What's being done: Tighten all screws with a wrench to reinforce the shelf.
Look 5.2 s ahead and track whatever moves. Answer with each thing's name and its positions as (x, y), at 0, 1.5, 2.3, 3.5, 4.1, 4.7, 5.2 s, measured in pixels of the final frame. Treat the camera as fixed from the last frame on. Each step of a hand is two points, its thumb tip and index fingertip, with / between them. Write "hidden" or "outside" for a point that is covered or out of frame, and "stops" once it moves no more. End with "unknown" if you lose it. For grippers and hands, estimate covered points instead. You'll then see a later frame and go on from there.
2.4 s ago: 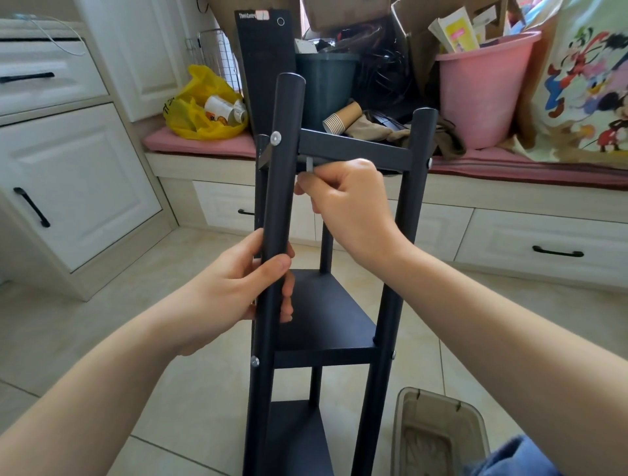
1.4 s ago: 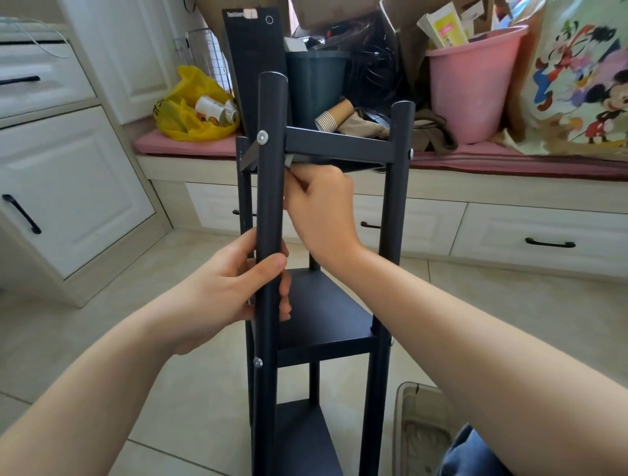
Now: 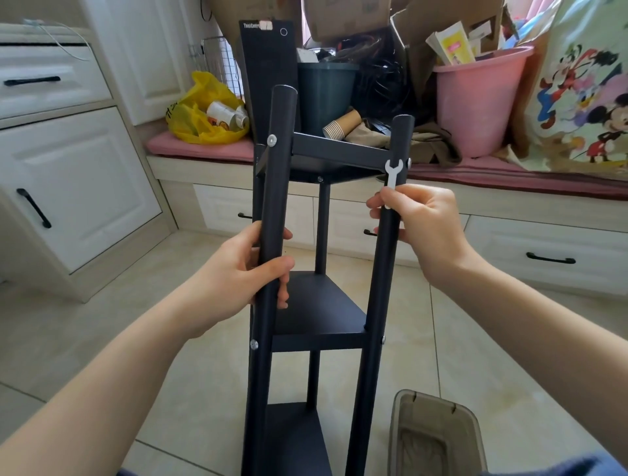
black three-tier metal shelf: (314, 306) (302, 303) (290, 300) (307, 306) (296, 308) stops
small silver wrench: (391, 180) (330, 180) (298, 178) (308, 195) (283, 178) (282, 177) (288, 180)
left hand: (291, 259)/(292, 240) (233, 241)/(227, 206) (315, 270)/(308, 241) (286, 279)/(286, 240) (274, 282)/(273, 246) (276, 282)/(276, 249) (279, 282)/(279, 251)
right hand: (383, 195)/(369, 208) (325, 199)/(308, 205) (292, 197)/(279, 200) (305, 209)/(294, 226) (279, 187)/(266, 199) (275, 185)/(271, 208) (276, 182)/(265, 196)

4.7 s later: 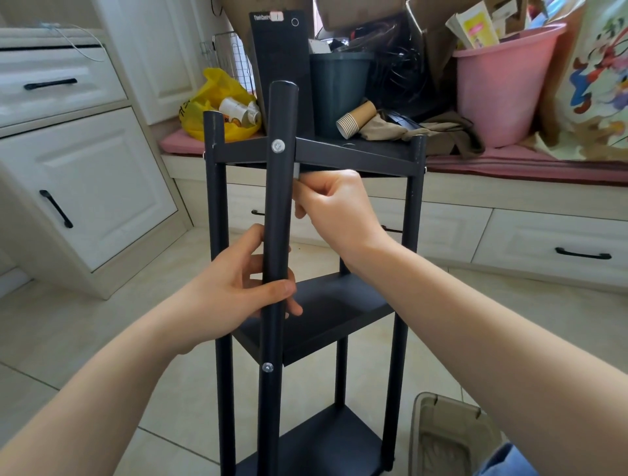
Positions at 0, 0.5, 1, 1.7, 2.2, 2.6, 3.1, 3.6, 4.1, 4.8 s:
small silver wrench: (296, 173) (303, 176) (309, 179) (309, 172) (310, 178) (312, 183) (338, 194) (321, 181) (306, 169) (301, 168)
left hand: (291, 285)/(290, 249) (295, 284)/(294, 251) (297, 285)/(296, 245) (305, 285)/(305, 244) (301, 281)/(301, 247) (309, 278)/(305, 238) (330, 283)/(326, 240) (327, 287)/(322, 249) (300, 285)/(301, 251) (299, 285)/(300, 248)
right hand: (289, 182)/(285, 206) (290, 179)/(278, 193) (304, 191)/(299, 212) (304, 181)/(296, 206) (300, 178)/(289, 196) (308, 195)/(300, 216) (334, 209)/(326, 230) (318, 177)/(323, 208) (299, 180)/(287, 190) (295, 182)/(285, 200)

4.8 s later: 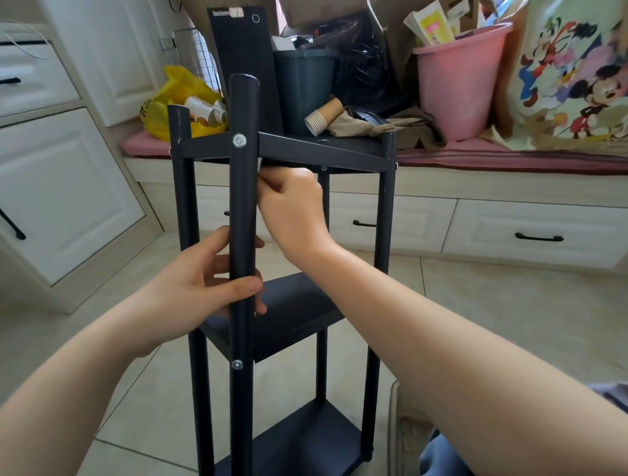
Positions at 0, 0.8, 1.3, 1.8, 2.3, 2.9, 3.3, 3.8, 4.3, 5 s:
black three-tier metal shelf: (286, 310) (276, 306) (285, 308) (295, 301) (298, 300) (296, 281) (293, 283) (295, 285) (290, 282) (276, 283)
small silver wrench: (259, 165) (293, 177) (278, 176) (303, 167) (311, 168) (348, 261) (321, 317) (292, 316) (278, 306) (269, 302)
left hand: (261, 282)/(263, 245) (277, 263)/(264, 238) (300, 266)/(290, 239) (272, 334)/(260, 325) (309, 397)/(309, 371) (299, 358)/(296, 322) (292, 360)/(291, 322) (282, 367)/(285, 324) (270, 361)/(277, 324) (267, 358)/(270, 323)
right hand: (255, 179)/(245, 198) (283, 195)/(266, 210) (273, 196)/(257, 210) (296, 189)/(280, 194) (304, 191)/(286, 195) (348, 274)/(333, 275) (314, 328)/(307, 330) (293, 325)/(284, 333) (276, 311)/(273, 324) (272, 309)/(264, 312)

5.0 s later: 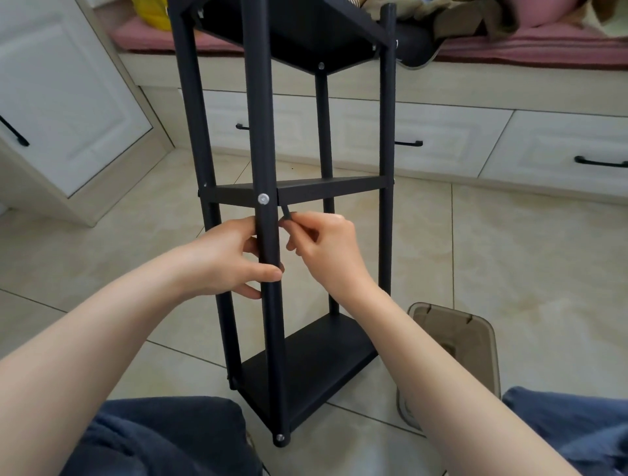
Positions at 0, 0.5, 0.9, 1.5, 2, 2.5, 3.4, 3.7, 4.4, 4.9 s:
black three-tier metal shelf: (294, 190) (304, 189) (309, 190) (311, 188) (316, 189) (320, 191) (323, 191) (321, 191) (305, 192) (282, 193)
small silver wrench: (286, 212) (284, 212) (291, 213) (297, 217) (303, 213) (303, 214) (302, 216) (298, 217) (314, 202) (328, 189)
left hand: (283, 271)/(287, 235) (285, 274)/(294, 240) (288, 272)/(297, 240) (296, 273)/(303, 234) (296, 274)/(301, 239) (291, 275)/(300, 244) (290, 276)/(304, 244) (289, 276)/(302, 242) (269, 278)/(278, 248) (252, 278)/(255, 252)
right hand: (289, 220)/(280, 223) (284, 217)/(277, 221) (287, 218)/(285, 227) (298, 225)/(288, 237) (303, 217)/(294, 236) (293, 216)/(282, 221) (301, 222)/(298, 244) (299, 222)/(289, 232) (276, 217)/(271, 221) (321, 206)/(316, 213)

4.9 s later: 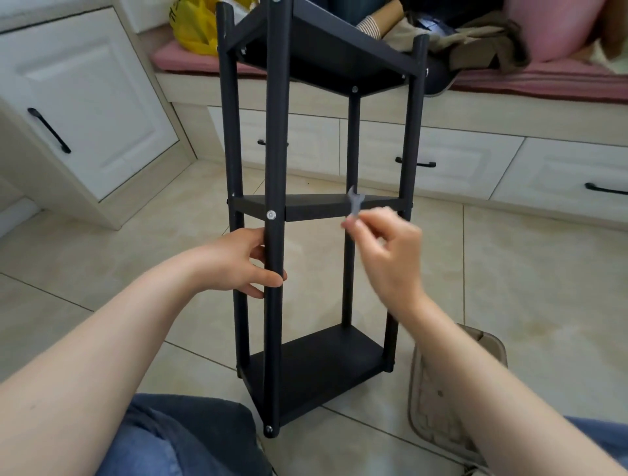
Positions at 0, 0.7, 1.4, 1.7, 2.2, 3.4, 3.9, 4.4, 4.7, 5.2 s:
black three-tier metal shelf: (312, 206) (325, 210) (329, 213) (329, 207) (325, 216) (324, 219) (334, 219) (322, 216) (319, 214) (314, 213)
small silver wrench: (355, 204) (433, 177) (427, 132) (413, 102) (395, 107) (306, 100) (331, 83) (336, 221) (302, 264) (288, 246)
left hand: (280, 281)/(285, 258) (278, 294)/(282, 272) (246, 268)/(247, 257) (241, 257)/(238, 243) (242, 255)/(238, 244) (359, 222)/(354, 183) (325, 213)/(321, 172) (308, 178)/(305, 156) (292, 176)/(290, 152) (283, 169)/(283, 145)
right hand: (348, 218)/(343, 225) (424, 192)/(427, 196) (412, 145)/(409, 150) (400, 117)/(395, 124) (382, 125)/(376, 128) (309, 118)/(301, 115) (328, 115)/(320, 123) (340, 239)/(328, 253) (302, 277)/(295, 296) (287, 253)/(279, 276)

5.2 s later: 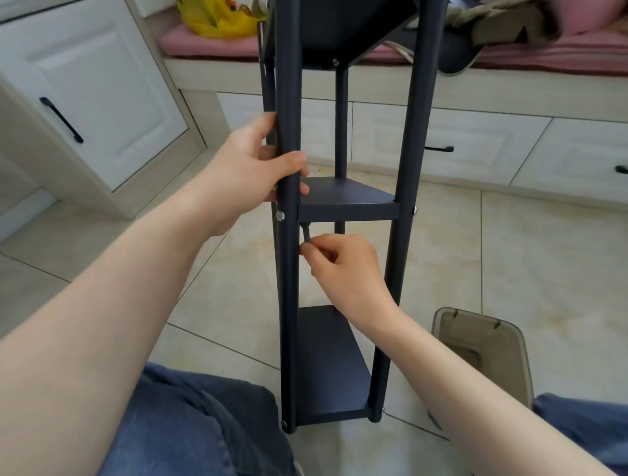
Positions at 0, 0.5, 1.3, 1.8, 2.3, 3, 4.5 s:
right hand: (305, 241)/(297, 265) (312, 235)/(305, 257) (309, 234)/(300, 249) (300, 228)/(295, 245) (300, 229)/(298, 245) (304, 242)/(303, 264) (308, 234)/(301, 248)

